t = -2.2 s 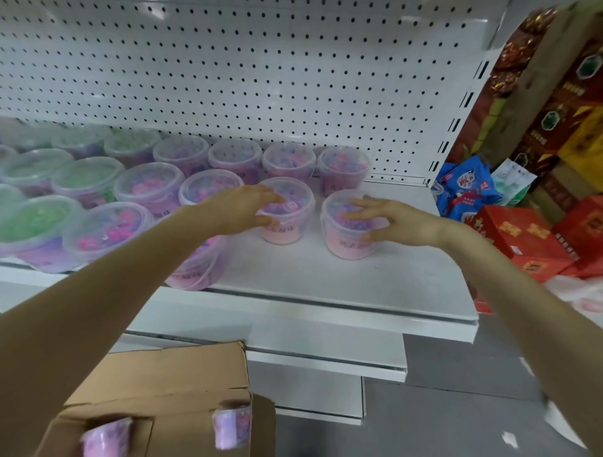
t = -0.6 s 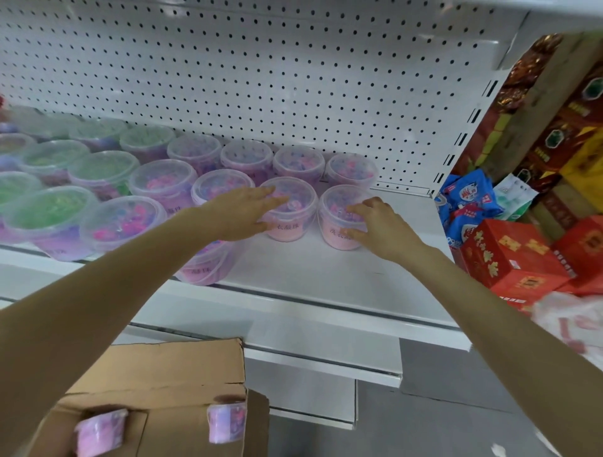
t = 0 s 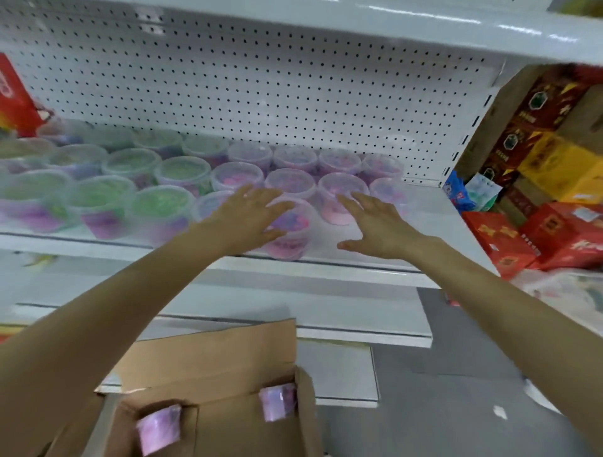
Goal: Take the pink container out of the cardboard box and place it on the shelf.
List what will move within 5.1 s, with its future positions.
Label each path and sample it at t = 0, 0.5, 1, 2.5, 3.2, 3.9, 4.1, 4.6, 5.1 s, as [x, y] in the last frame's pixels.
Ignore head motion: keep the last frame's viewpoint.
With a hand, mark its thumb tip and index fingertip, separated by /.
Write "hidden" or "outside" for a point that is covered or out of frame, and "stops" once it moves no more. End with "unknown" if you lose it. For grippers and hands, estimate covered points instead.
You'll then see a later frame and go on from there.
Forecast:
pink laundry pod tub: [159, 429] [159, 429] [159, 429] outside [257, 345] [368, 238] [364, 240] [358, 238] [350, 234]
pink laundry pod tub: [278, 401] [278, 401] [278, 401] [258, 452] [338, 350] [437, 249] [417, 245] [409, 242] [403, 241]
left hand: [282, 229]/[291, 199] [137, 352]/[145, 331] [148, 441]/[148, 421] outside/[187, 453] [261, 337]/[267, 311] [386, 220]/[370, 218] [390, 237]/[365, 236] [367, 230]/[367, 215] [353, 241]/[359, 220]
right hand: [339, 245]/[340, 192] [245, 358]/[243, 324] [259, 416]/[266, 395] [255, 431]/[257, 426] [349, 350]/[344, 336] [462, 242]/[453, 227] [438, 257]/[431, 243] [427, 255]/[416, 223] [423, 256]/[413, 225]

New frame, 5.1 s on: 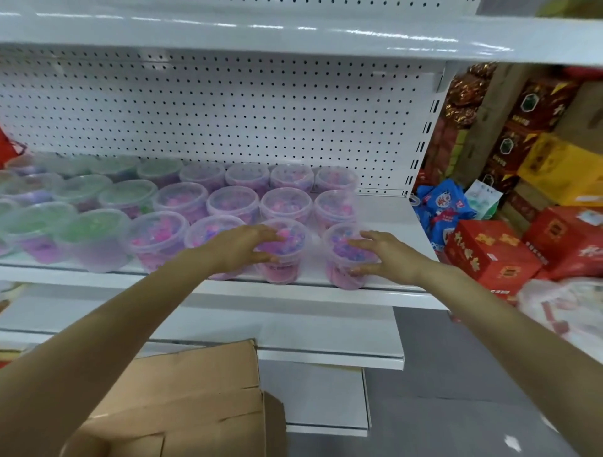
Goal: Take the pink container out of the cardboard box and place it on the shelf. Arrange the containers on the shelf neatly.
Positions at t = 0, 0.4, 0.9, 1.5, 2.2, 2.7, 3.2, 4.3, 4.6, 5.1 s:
pink laundry pod tub: [282, 251] [281, 250] [281, 249] [295, 245] stops
left hand: [275, 258]/[286, 236] [273, 258]/[283, 235] [273, 259]/[283, 233] [57, 298]/[67, 246] outside outside outside [12, 158]/[29, 161] outside outside
right hand: [350, 271]/[346, 239] [348, 270]/[337, 242] [343, 270]/[335, 240] [124, 316]/[120, 238] outside outside outside [47, 163]/[65, 156] outside/[5, 171] outside/[10, 183]

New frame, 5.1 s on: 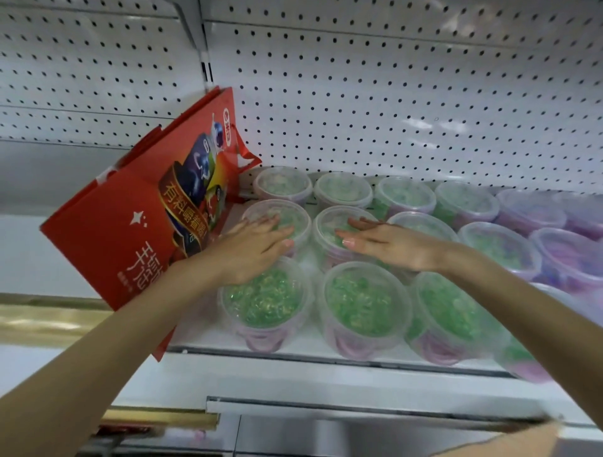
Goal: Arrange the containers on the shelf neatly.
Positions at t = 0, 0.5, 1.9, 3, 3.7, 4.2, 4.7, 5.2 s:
green laundry pod tub: [452, 318] [452, 318] [452, 318] [452, 318] [452, 318] [452, 318] [468, 327] [455, 317]
green laundry pod tub: [537, 339] [537, 339] [537, 339] [537, 339] [537, 339] [537, 339] [548, 337] [524, 314]
left hand: [290, 239]/[296, 222] [280, 348]/[301, 285] [413, 197]/[419, 197] [422, 183]/[420, 189] [440, 252]/[439, 243] [426, 244]/[440, 246] [522, 367]/[522, 309] [483, 346]/[485, 313]
right hand: [343, 243]/[329, 231] [358, 357]/[334, 289] [457, 196]/[446, 200] [519, 195]/[483, 207] [520, 253]/[486, 246] [520, 247]/[490, 242] outside/[561, 326] [561, 345]/[537, 308]

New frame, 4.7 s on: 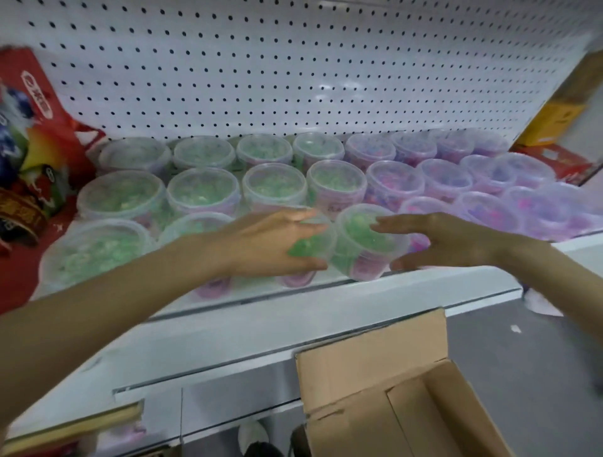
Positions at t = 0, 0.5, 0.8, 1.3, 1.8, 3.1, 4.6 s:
green laundry pod tub: [367, 241] [359, 231] [361, 231] [363, 232] [374, 224] stops
pink laundry pod tub: [395, 183] [395, 183] [395, 183] [395, 183] [395, 183] [395, 183] [407, 177]
left hand: [326, 262]/[334, 221] [311, 258]/[318, 233] [308, 257]/[314, 232] [303, 253]/[313, 222] [373, 137]/[365, 128] [372, 137]/[359, 153] [440, 166]/[423, 169]
right hand: [388, 268]/[367, 229] [371, 244]/[359, 221] [370, 243]/[360, 220] [365, 241]/[359, 220] [450, 148]/[440, 143] [408, 147]/[399, 144] [456, 180]/[438, 176]

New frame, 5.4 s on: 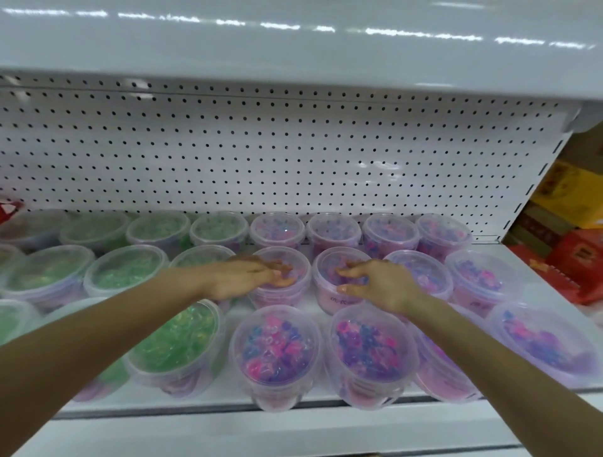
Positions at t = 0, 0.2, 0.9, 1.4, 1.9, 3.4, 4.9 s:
pink laundry pod tub: [276, 356] [276, 356] [279, 354] [272, 340] [271, 339] [249, 318] hidden
pink laundry pod tub: [371, 354] [371, 354] [362, 350] [352, 337] [351, 338] stops
left hand: [287, 275]/[298, 274] [287, 269]/[292, 267] [289, 396]/[301, 334] [261, 374]/[286, 332] [260, 371]/[279, 327] [413, 221]/[401, 224] [401, 228]/[389, 233]
right hand: [335, 284]/[333, 268] [332, 281]/[330, 266] [376, 395]/[351, 334] [361, 375]/[343, 326] [356, 376]/[341, 326] [451, 225]/[444, 218] [438, 227]/[434, 228]

